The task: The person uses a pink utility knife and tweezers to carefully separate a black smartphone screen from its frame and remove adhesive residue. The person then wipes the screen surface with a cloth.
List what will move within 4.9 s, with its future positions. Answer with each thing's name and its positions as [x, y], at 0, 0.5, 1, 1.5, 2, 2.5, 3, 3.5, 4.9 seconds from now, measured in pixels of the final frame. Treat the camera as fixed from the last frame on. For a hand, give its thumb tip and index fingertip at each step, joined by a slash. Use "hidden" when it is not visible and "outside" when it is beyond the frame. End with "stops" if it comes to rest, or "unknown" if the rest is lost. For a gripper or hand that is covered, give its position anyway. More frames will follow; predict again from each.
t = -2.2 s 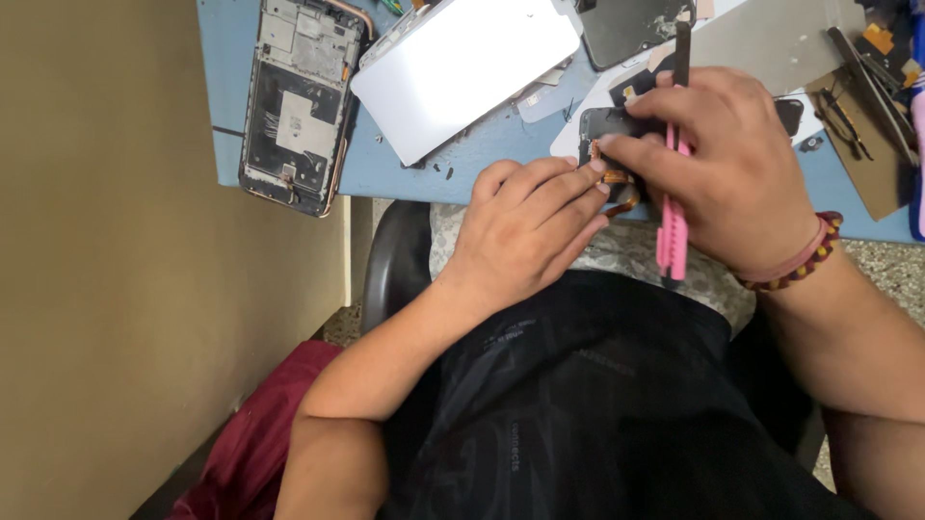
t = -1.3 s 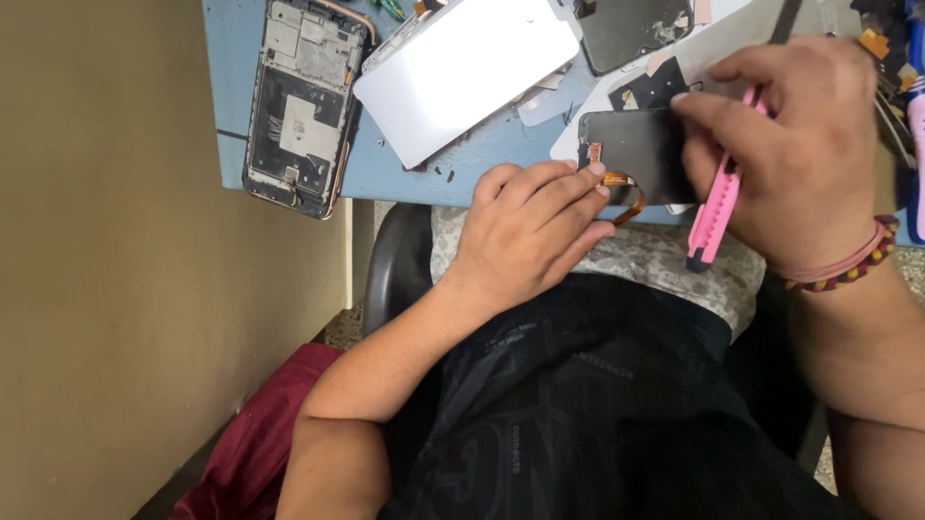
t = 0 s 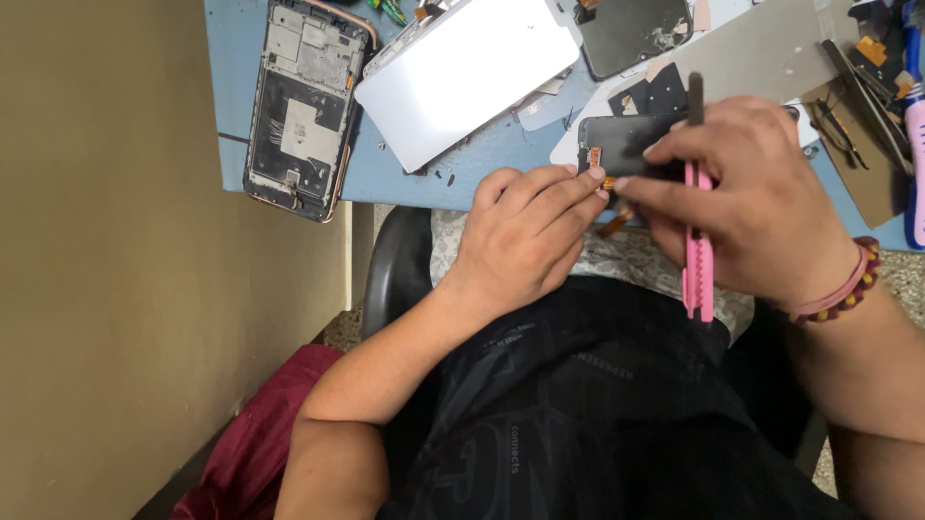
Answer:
pink utility knife: [698, 214] [697, 223] [697, 229] [697, 228] [695, 226] [697, 251] [736, 240] [713, 259] [847, 296]
black smartphone screen with orange flex cable: [669, 150] [672, 149] [676, 151] [674, 152] [673, 152] [677, 165] [683, 187] [671, 184] [719, 275]
left hand: [580, 227]/[602, 192] [581, 225]/[601, 194] [581, 227]/[601, 195] [573, 227]/[594, 186] [590, 230]/[591, 186] [602, 237]/[588, 185] [593, 241]/[600, 190] [625, 231]/[622, 170] [661, 322]/[664, 330]
right hand: [644, 217]/[628, 191] [646, 199]/[645, 178] [638, 199]/[649, 177] [646, 195]/[650, 177] [641, 200]/[647, 181] [638, 237]/[647, 201] [674, 246]/[698, 201] [652, 245]/[689, 226] [749, 293]/[738, 274]

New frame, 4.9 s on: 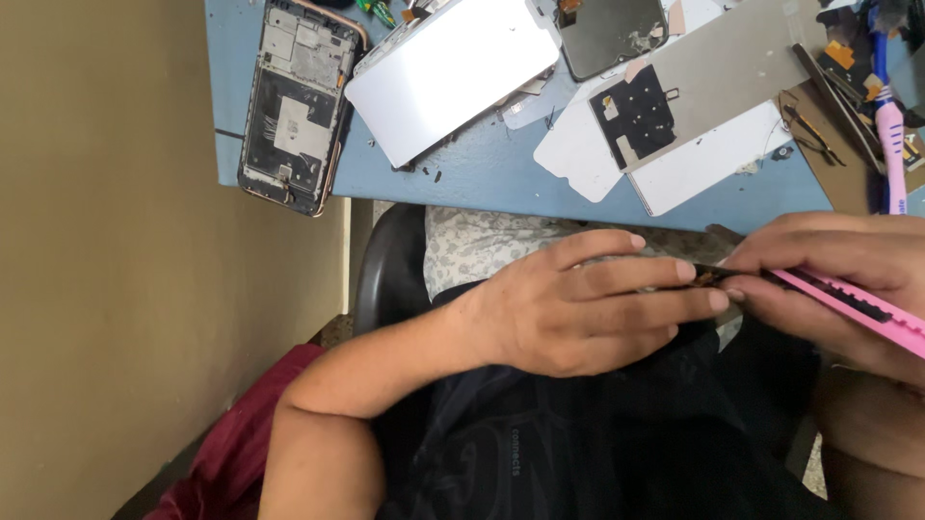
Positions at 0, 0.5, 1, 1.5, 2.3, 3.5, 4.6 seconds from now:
pink utility knife: [838, 295] [845, 320] [844, 323] [884, 267] [788, 284] [722, 274] [733, 270]
black smartphone screen with orange flex cable: [711, 273] [707, 282] [708, 282] [695, 253] [624, 165] [603, 155] [606, 157]
left hand: [653, 320]/[656, 327] [654, 343]/[639, 338] [699, 309]/[708, 280] [680, 268]/[693, 225] [605, 169]/[654, 121] [653, 205]/[678, 139] [630, 198]/[687, 146]
right hand: [741, 292]/[731, 273] [720, 302]/[729, 275] [732, 309]/[738, 282] [793, 246]/[804, 235] [734, 208]/[770, 185] [679, 230]/[695, 227] [679, 219]/[703, 227]

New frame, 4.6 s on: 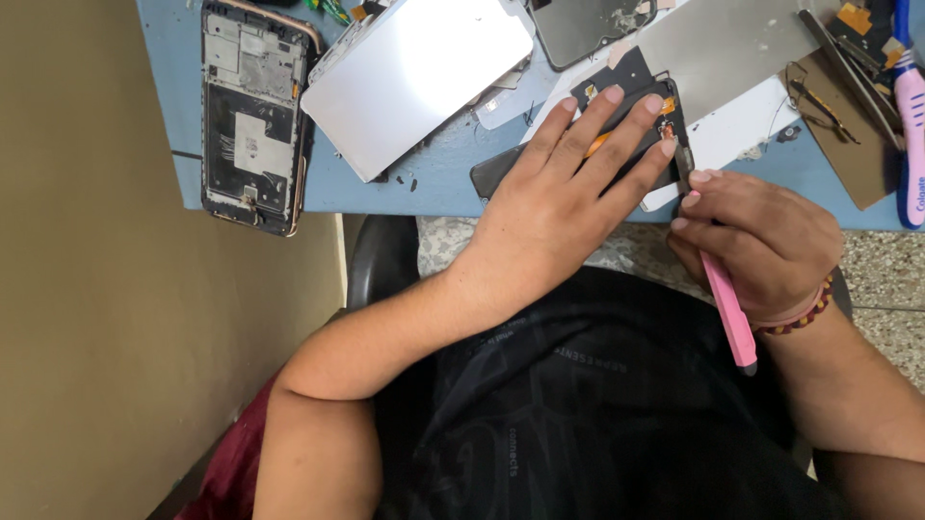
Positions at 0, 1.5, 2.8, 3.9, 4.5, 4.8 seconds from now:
pink utility knife: [715, 264] [745, 263] [718, 265] [721, 259] [738, 265] [735, 260]
right hand: [659, 214]/[683, 221] [679, 216]/[708, 213] [664, 197]/[691, 215] [669, 202]/[691, 213] [670, 219]/[699, 220] [672, 205]/[699, 211]

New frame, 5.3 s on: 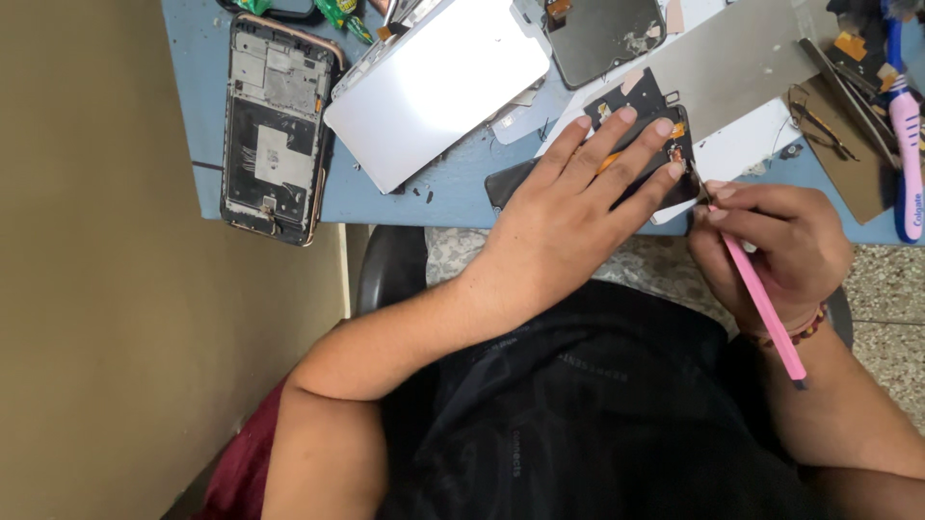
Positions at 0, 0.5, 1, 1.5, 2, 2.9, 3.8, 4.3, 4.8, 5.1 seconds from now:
pink utility knife: [747, 274] [749, 278] [733, 264] [731, 255] [743, 257] [724, 259] [745, 256] [722, 254] stops
right hand: [693, 211]/[717, 214] [694, 212]/[726, 210] [683, 203]/[705, 198] [676, 201]/[697, 193] [683, 196]/[700, 186] [670, 199]/[689, 195] [683, 198]/[695, 188] [670, 199]/[687, 192] stops

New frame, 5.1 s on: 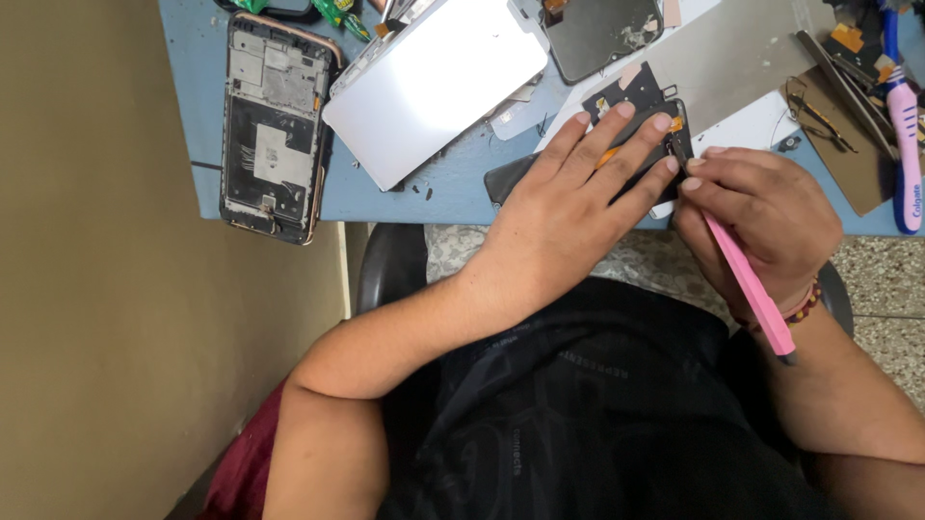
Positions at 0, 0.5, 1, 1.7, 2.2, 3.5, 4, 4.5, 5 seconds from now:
pink utility knife: [728, 248] [736, 246] [718, 245] [733, 248] [723, 248] [725, 250] [714, 253] [817, 230] [865, 117]
right hand: [673, 193]/[690, 186] [679, 187]/[693, 176] [667, 194]/[684, 179] [678, 190]/[693, 180] [671, 193]/[686, 184] [671, 192]/[686, 182] [662, 193]/[684, 185] [747, 169]/[762, 160] [783, 126]/[793, 150]

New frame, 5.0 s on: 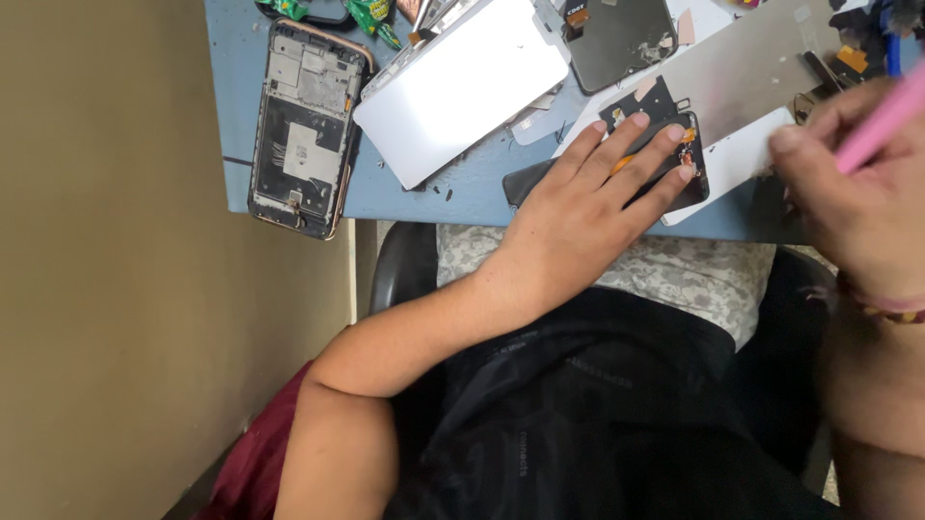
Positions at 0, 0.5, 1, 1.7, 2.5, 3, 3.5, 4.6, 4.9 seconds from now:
pink utility knife: [872, 130] [742, 55] [742, 73] stops
metal tweezers: [821, 72] [821, 72] [821, 72] [842, 102] [905, 151] [779, 229] [768, 222] [723, 236] [719, 230]
right hand: [792, 139]/[802, 163] [736, 93]/[774, 79] [799, 111]/[828, 81] [839, 109]/[855, 103] [862, 132]/[879, 127] [731, 192]/[762, 192] [712, 188]/[740, 202] [689, 185]/[716, 213] [689, 181]/[714, 210]

